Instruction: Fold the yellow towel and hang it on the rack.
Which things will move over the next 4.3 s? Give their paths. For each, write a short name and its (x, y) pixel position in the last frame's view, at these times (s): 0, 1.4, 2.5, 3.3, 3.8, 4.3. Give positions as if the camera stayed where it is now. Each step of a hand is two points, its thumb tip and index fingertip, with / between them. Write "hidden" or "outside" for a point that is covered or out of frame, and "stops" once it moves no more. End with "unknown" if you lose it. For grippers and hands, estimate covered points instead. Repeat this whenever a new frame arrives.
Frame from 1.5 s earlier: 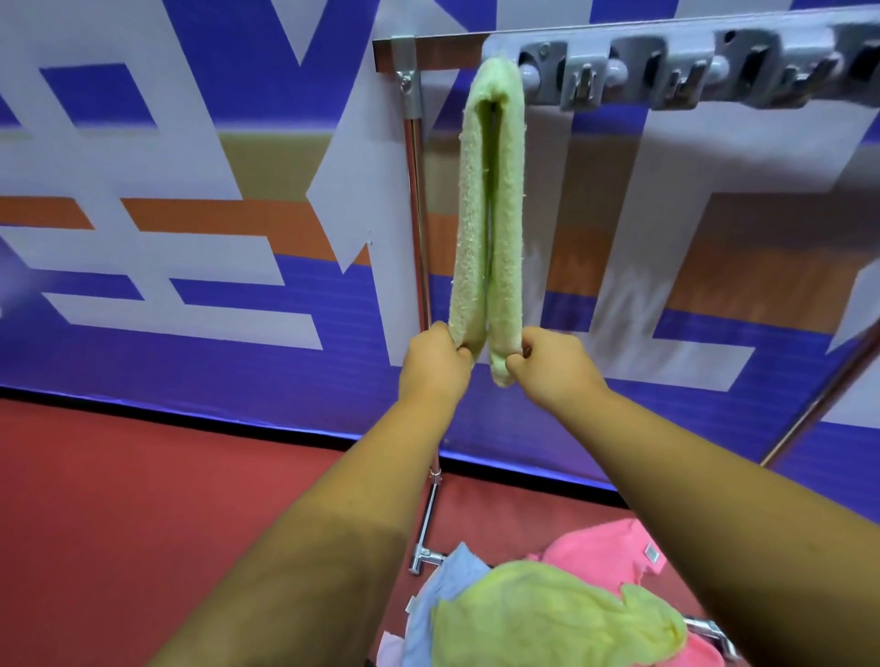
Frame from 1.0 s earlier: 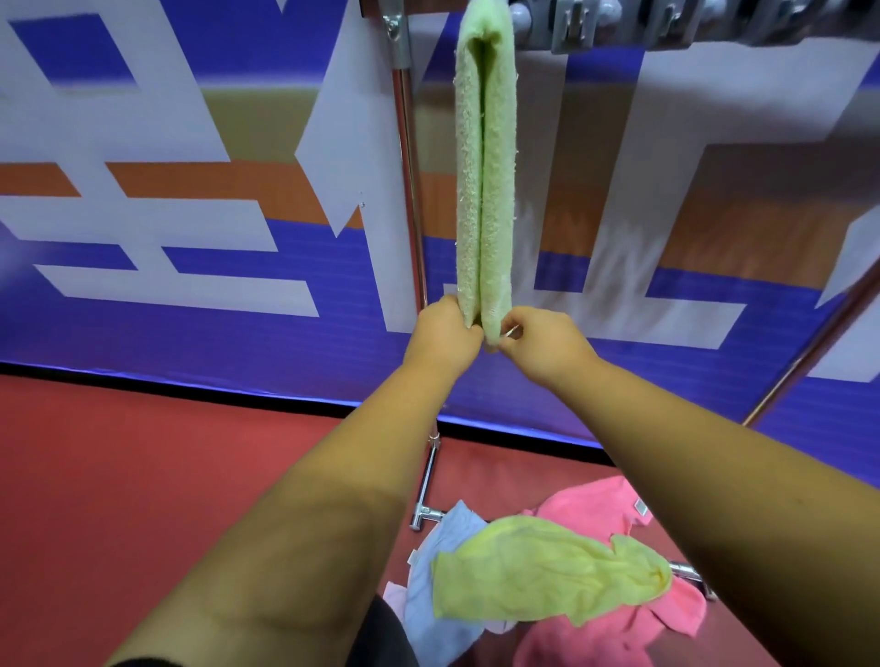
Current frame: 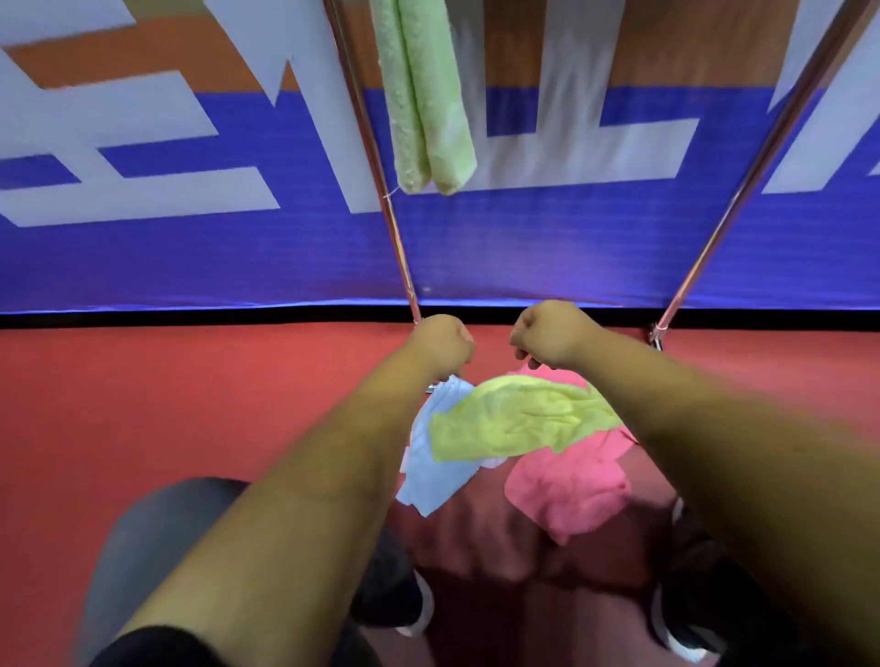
yellow towel: (523, 417) (535, 411) (545, 380) (540, 381) (535, 382) (549, 366)
left hand: (459, 351)/(467, 363) (458, 432)/(447, 434) (530, 331)/(518, 325) (520, 307)/(506, 320) (536, 320)/(535, 293) (521, 356)/(515, 348)
right hand: (522, 340)/(520, 358) (508, 449)/(508, 452) (551, 281)/(554, 292) (566, 279)/(569, 290) (543, 306)/(554, 311) (586, 273)/(589, 281)

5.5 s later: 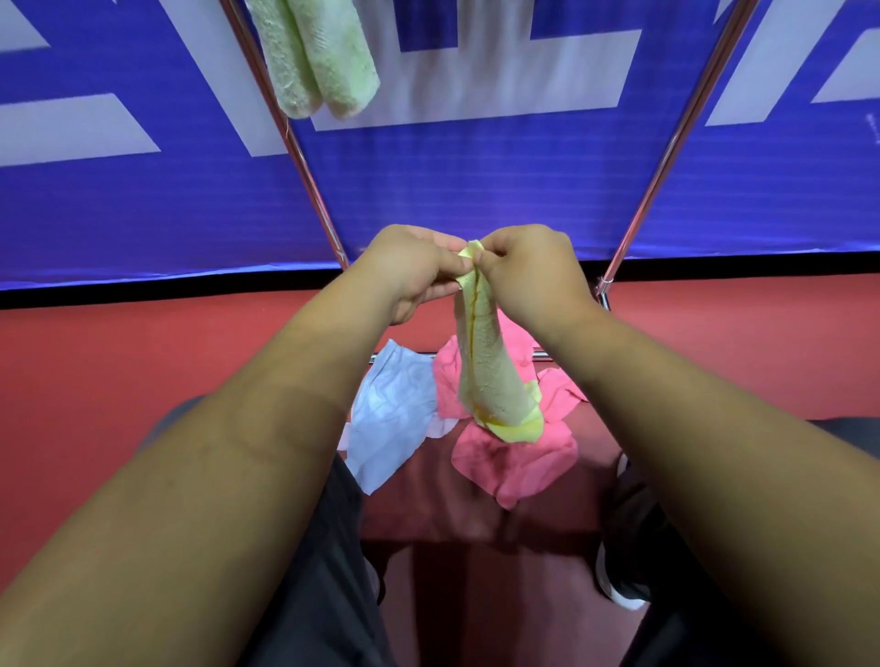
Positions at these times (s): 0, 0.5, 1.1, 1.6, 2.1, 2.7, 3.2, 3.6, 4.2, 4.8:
yellow towel: (488, 351) (485, 351) (483, 353) (486, 344) (466, 306) (465, 266) (432, 226) (410, 251) (418, 245) (399, 272)
left hand: (470, 270)/(470, 254) (454, 273)/(467, 242) (479, 265)/(475, 242) (457, 269)/(491, 254) (402, 218)/(425, 199) (358, 174)/(374, 162) (277, 58)/(278, 36) (269, 72)/(274, 43) (286, 83)/(289, 50) (283, 96)/(286, 63)
right hand: (481, 249)/(477, 267) (478, 246)/(474, 271) (478, 263)/(483, 263) (500, 285)/(474, 258) (507, 244)/(515, 255) (538, 143)/(530, 155) (587, 14)/(559, 1) (546, 26)/(534, 36) (553, 47)/(542, 73) (474, 156)/(474, 114)

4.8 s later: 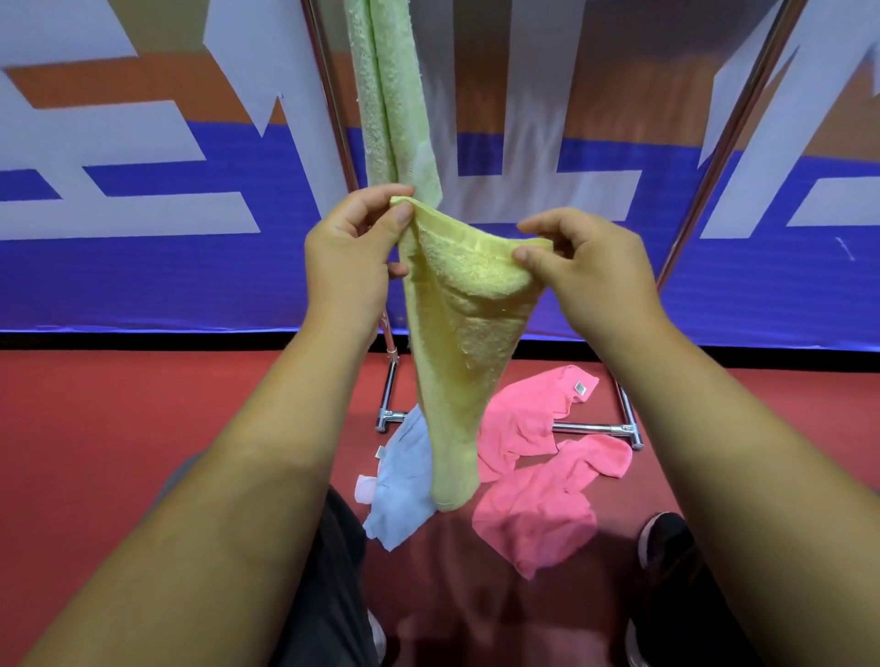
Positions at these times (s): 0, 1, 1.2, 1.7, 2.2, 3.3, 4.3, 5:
yellow towel: (462, 330) (484, 334) (482, 337) (483, 337) (487, 329) (490, 312) (492, 329) (479, 326)
left hand: (403, 214)/(408, 196) (399, 230)/(400, 213) (401, 232)/(401, 216) (410, 231)/(410, 212) (408, 229)/(407, 204) (444, 200)/(448, 192) (489, 219)/(492, 207) (484, 226)/(480, 207)
right hand: (521, 256)/(522, 229) (520, 246)/(538, 264) (528, 242)/(544, 266) (552, 225)/(540, 249) (547, 211)/(546, 235) (537, 195)/(521, 215) (521, 206)/(497, 196) (509, 265)/(487, 188)

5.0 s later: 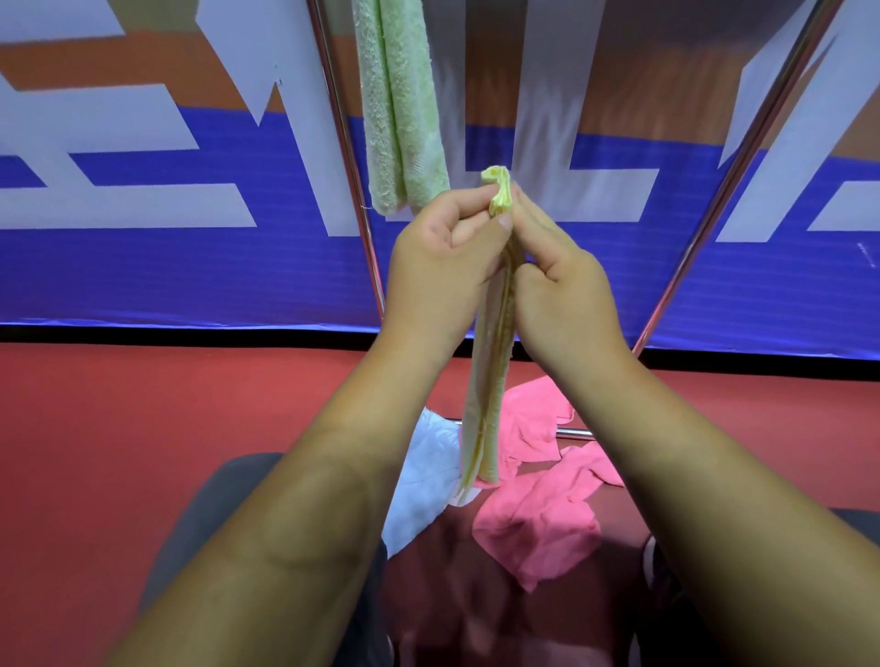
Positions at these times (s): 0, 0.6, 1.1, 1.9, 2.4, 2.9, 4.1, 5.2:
yellow towel: (491, 337) (498, 319) (491, 335) (560, 315) (519, 405) (483, 360) (553, 332) (544, 345)
left hand: (500, 227)/(495, 206) (471, 208)/(486, 196) (446, 206)/(472, 219) (536, 338)/(537, 340) (511, 285)/(519, 301) (456, 294)/(470, 291) (545, 309)/(527, 334) (534, 348)/(522, 343)
right hand: (526, 271)/(503, 185) (520, 227)/(511, 213) (527, 209)/(512, 211) (620, 200)/(598, 216) (536, 312)/(511, 337) (491, 312)/(486, 326) (603, 264)/(586, 268) (576, 295)/(558, 296)

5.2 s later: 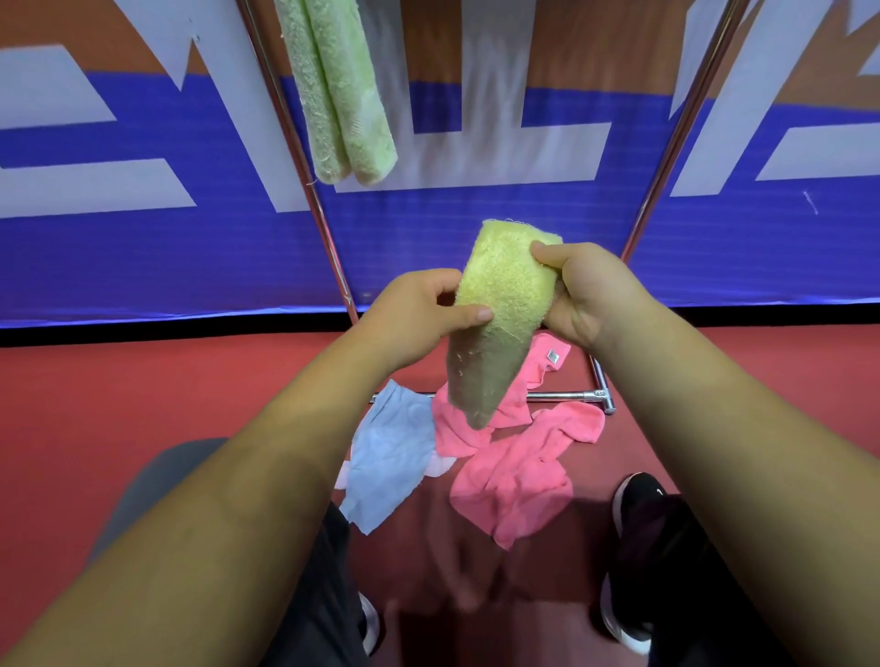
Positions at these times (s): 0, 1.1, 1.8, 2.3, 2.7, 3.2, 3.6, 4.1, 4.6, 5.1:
yellow towel: (499, 309) (463, 344) (470, 280) (472, 294) (467, 283) (462, 298) (454, 301) (470, 321) (488, 298) (500, 130)
left hand: (488, 313)/(477, 309) (459, 281)/(470, 275) (492, 327)/(463, 305) (438, 296)/(433, 309) (436, 289)/(433, 289) (407, 311)/(408, 296) (403, 296)/(404, 294) (426, 331)/(425, 347) (442, 298)/(452, 296) (409, 116)/(425, 130)
right hand: (529, 257)/(513, 259) (490, 266)/(479, 250) (496, 266)/(491, 224) (522, 287)/(506, 276) (529, 284)/(537, 288) (502, 285)/(510, 283) (492, 328)/(499, 306) (498, 301)/(500, 302) (529, 292)/(521, 297) (571, 90)/(572, 130)

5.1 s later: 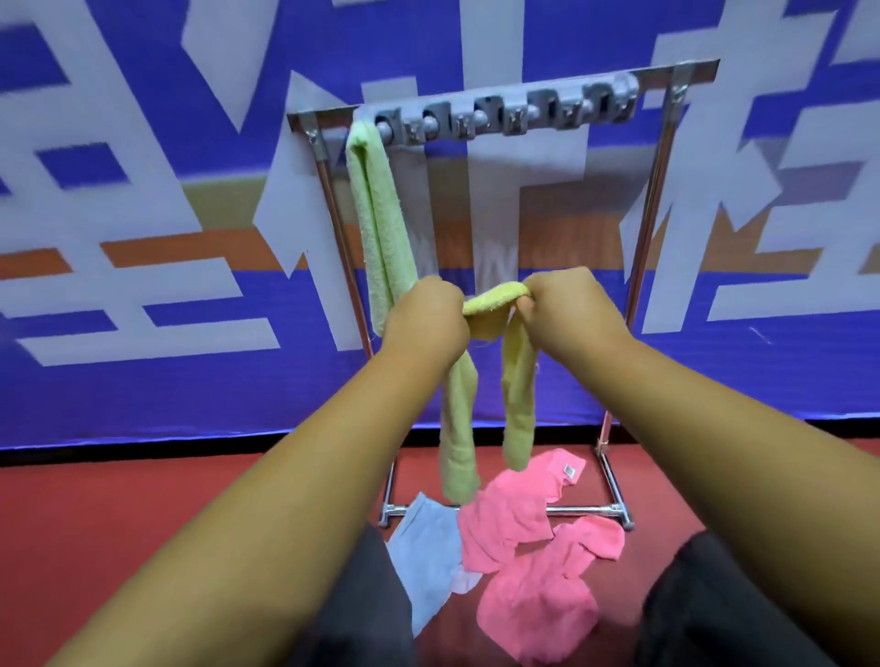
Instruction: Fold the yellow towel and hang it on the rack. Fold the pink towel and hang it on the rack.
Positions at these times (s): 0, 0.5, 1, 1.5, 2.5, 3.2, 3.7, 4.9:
yellow towel: (492, 314) (472, 319) (463, 194) (445, 205) (421, 206) (426, 216) stops
left hand: (440, 313)/(449, 318) (461, 255)/(459, 263) (417, 187)/(415, 199) (378, 113)/(379, 111) (411, 209)/(410, 214) (422, 281)/(419, 285) (426, 326)/(424, 323) (441, 498)/(445, 506)
right hand: (528, 297)/(532, 316) (496, 204)/(495, 226) (476, 153)/(477, 174) (457, 96)/(461, 103) (433, 215)/(438, 219) (459, 286)/(458, 276) (453, 321)/(458, 308) (489, 479)/(488, 487)

